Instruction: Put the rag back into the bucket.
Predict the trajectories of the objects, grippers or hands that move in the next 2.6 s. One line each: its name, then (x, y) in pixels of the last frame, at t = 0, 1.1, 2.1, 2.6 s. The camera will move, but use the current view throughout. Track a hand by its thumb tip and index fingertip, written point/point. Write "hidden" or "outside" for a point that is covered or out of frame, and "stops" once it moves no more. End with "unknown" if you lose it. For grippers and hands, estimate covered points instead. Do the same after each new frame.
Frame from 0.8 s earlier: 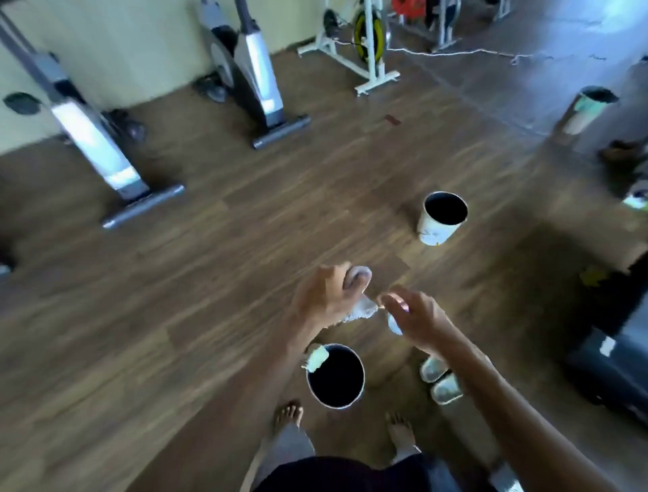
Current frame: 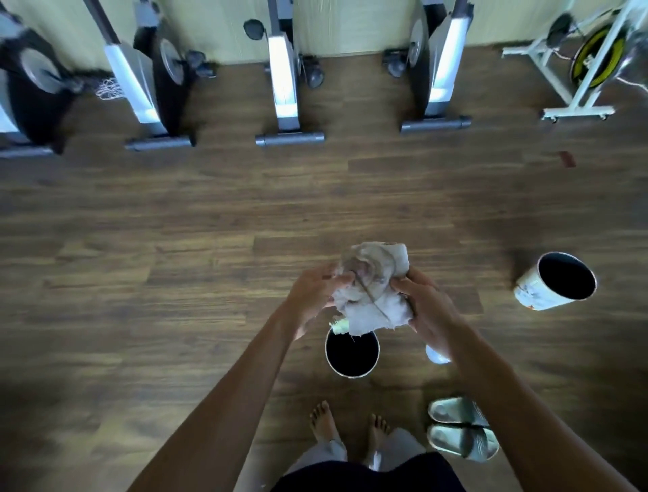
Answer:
grayish white rag: (373, 287) (376, 261) (372, 334) (356, 371)
left hand: (350, 277)/(353, 275) (371, 275)/(360, 234) (360, 332)/(361, 334) (349, 368)/(347, 367)
right hand: (390, 281)/(378, 267) (390, 253)/(387, 246) (385, 339)/(385, 321) (369, 378)/(369, 361)

